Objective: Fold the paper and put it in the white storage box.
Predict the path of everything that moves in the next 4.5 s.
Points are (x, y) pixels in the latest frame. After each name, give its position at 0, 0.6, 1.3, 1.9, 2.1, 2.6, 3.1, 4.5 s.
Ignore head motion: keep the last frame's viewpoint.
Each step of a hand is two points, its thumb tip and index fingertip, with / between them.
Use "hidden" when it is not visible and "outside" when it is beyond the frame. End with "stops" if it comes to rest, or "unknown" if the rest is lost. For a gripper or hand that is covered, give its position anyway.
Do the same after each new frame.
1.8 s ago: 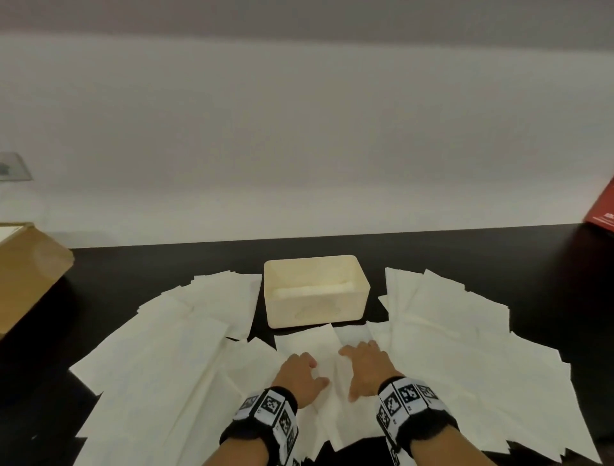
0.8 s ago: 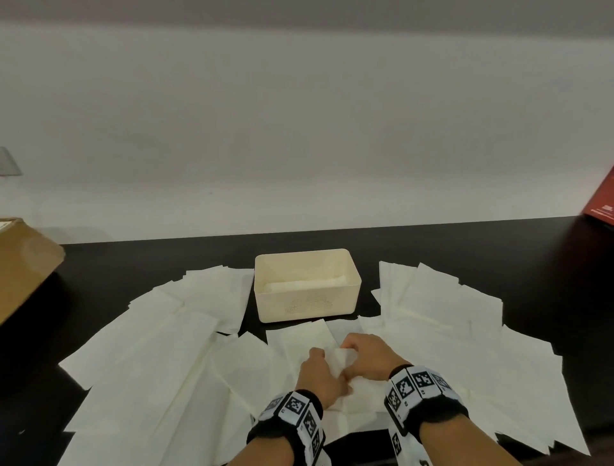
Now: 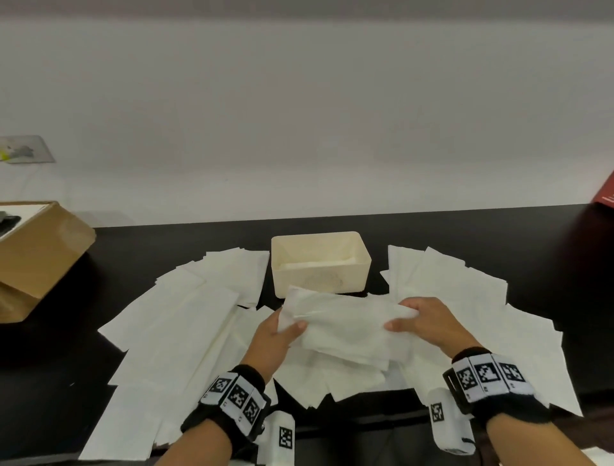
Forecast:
white paper sheets: (345, 327) (348, 355) (348, 354) (340, 351) (339, 340) (323, 237) (318, 255) (317, 257)
white paper sheets: (331, 375) (331, 375) (331, 375) (331, 375) (331, 375) (331, 375) (331, 375) (315, 336)
left hand: (305, 318)/(308, 304) (316, 351)/(310, 336) (322, 355)/(312, 334) (311, 347)/(307, 336) (309, 342)/(305, 331) (292, 239)/(278, 231) (289, 249)/(288, 253) (312, 332)/(284, 331)
right hand: (382, 323)/(388, 315) (375, 354)/(375, 336) (369, 361)/(373, 341) (362, 367)/(368, 343) (365, 351)/(369, 336) (356, 237)/(361, 226) (340, 252)/(340, 255) (336, 335)/(339, 328)

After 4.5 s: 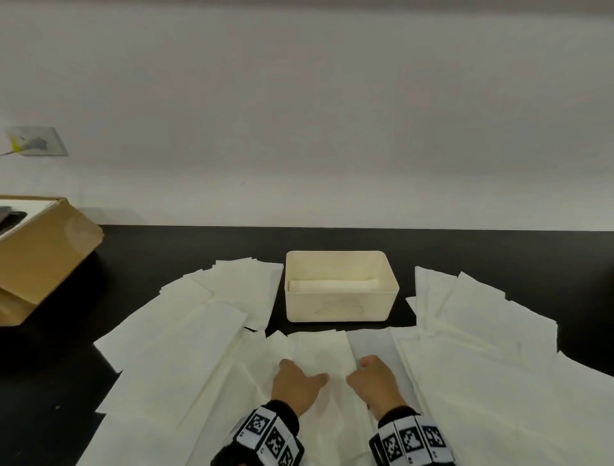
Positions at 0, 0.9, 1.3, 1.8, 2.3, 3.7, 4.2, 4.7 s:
white paper sheets: (331, 384) (342, 349) (353, 383) (357, 378) (354, 358) (337, 285) stops
left hand: (326, 371)/(294, 363) (325, 355)/(314, 329) (316, 391)/(314, 375) (333, 386)/(328, 370) (319, 359)/(313, 341) (305, 275)/(301, 278) (311, 273)/(308, 280) (300, 303)/(297, 294)
right hand: (354, 374)/(357, 364) (388, 377)/(392, 369) (391, 395)/(395, 375) (386, 397)/(390, 383) (387, 369)/(391, 356) (365, 267)/(364, 270) (363, 272)/(362, 275) (351, 358)/(357, 337)

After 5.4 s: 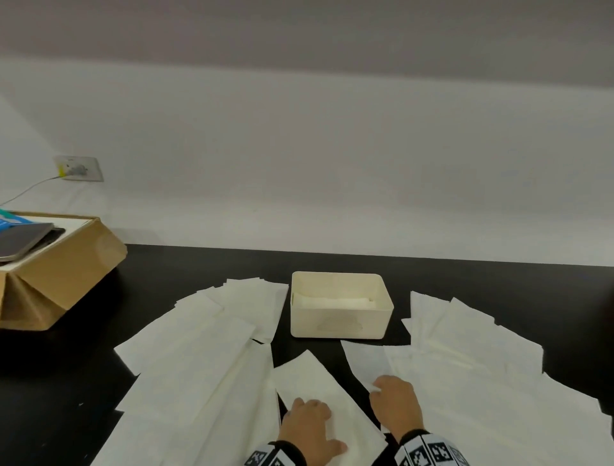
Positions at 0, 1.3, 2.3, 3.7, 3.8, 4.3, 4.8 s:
white paper sheets: (326, 405) (347, 404) (344, 410) (344, 418) (348, 405) (356, 405) (355, 402)
left hand: (346, 440)/(330, 405) (341, 341)/(346, 356) (335, 357)/(318, 375) (319, 376)/(291, 331) (325, 373)/(296, 327) (322, 394)/(322, 372) (317, 385)/(316, 378)
right hand: (377, 389)/(370, 391) (374, 368)/(375, 387) (357, 393)/(366, 397) (362, 419)/(362, 405) (374, 400)/(369, 389) (390, 418)/(395, 399) (385, 408)/(390, 395)

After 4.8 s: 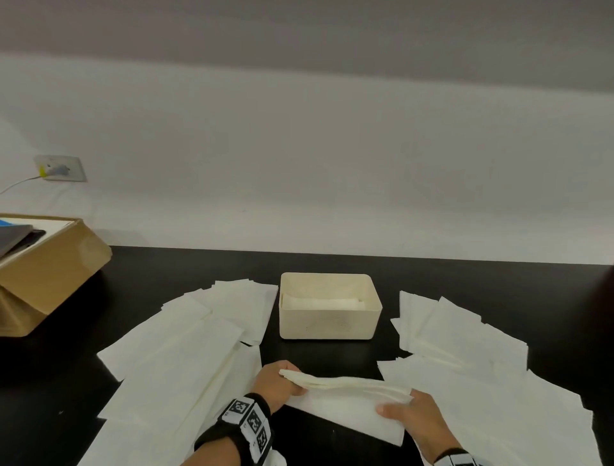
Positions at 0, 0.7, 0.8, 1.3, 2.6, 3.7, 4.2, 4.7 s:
white paper sheets: (345, 403) (345, 388) (347, 377) (334, 379) (326, 283) (329, 302) stops
white paper sheets: hidden hidden hidden hidden hidden hidden (427, 380) (438, 390)
left hand: (306, 387)/(305, 380) (318, 389)/(310, 368) (316, 382)/(314, 371) (303, 376)/(297, 359) (288, 274)/(274, 255) (305, 290)/(303, 296) (394, 299)/(394, 293) (417, 363)/(404, 351)
right hand: (374, 409)/(378, 395) (374, 396)/(380, 388) (372, 385)/(376, 379) (368, 387)/(376, 375) (369, 276)/(358, 267) (354, 288)/(352, 292) (420, 318)/(422, 313) (446, 353)/(448, 339)

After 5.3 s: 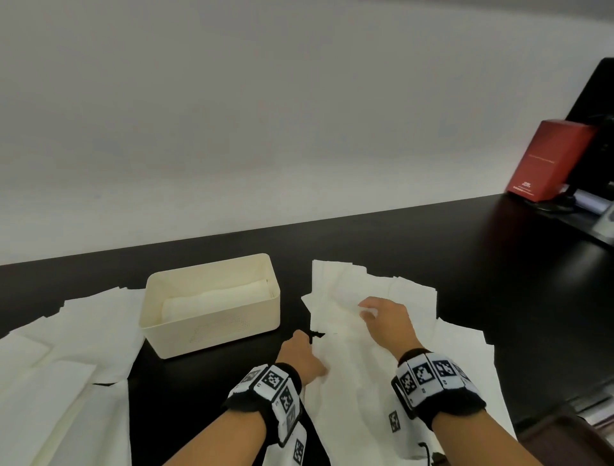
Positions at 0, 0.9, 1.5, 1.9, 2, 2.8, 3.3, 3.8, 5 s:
white paper sheets: (350, 370) (331, 379) (312, 407) (309, 403) (306, 402) (279, 420) (260, 422) (252, 420) (228, 413)
left hand: (324, 367)/(310, 345) (290, 357)/(297, 357) (242, 391)/(246, 391) (256, 379)/(263, 386) (262, 388)/(267, 389) (239, 401)/(240, 377) (234, 379)/(232, 389) (234, 385)/(237, 367) (185, 418)/(189, 391)
right hand: (368, 308)/(359, 306) (312, 371)/(301, 357) (383, 402)/(371, 410) (365, 373)/(349, 375) (354, 378)/(338, 379) (321, 361)/(328, 361) (247, 413)/(241, 402) (235, 400)/(254, 358) (279, 411)/(276, 382)

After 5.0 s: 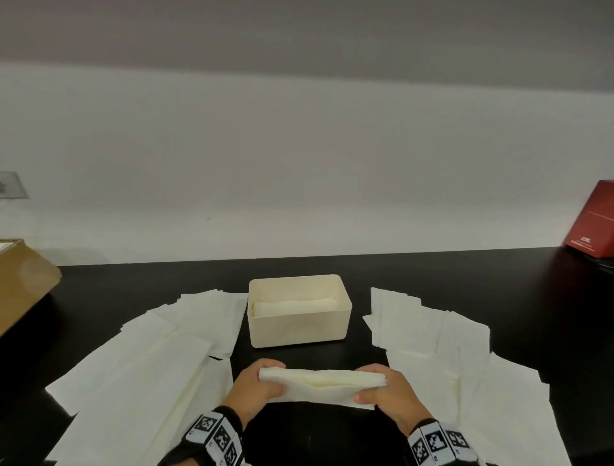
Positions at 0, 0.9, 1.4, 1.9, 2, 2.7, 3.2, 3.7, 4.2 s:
white paper sheets: (321, 386) (324, 387) (320, 380) (320, 377) (323, 370) (325, 372) (321, 379) (315, 345) (299, 288)
left hand: (284, 388)/(287, 369) (294, 396)/(285, 372) (276, 379)/(278, 370) (286, 369)/(289, 367) (283, 365)/(287, 359) (290, 386)/(286, 363) (290, 385)/(286, 370) (287, 344)/(280, 328) (266, 285)/(260, 272)
right hand: (354, 399)/(352, 375) (355, 395)/(360, 377) (367, 373)/(356, 366) (371, 382)/(359, 372) (367, 367)/(361, 363) (362, 384)/(361, 366) (355, 388)/(355, 371) (351, 348)/(350, 340) (334, 286)/(334, 259)

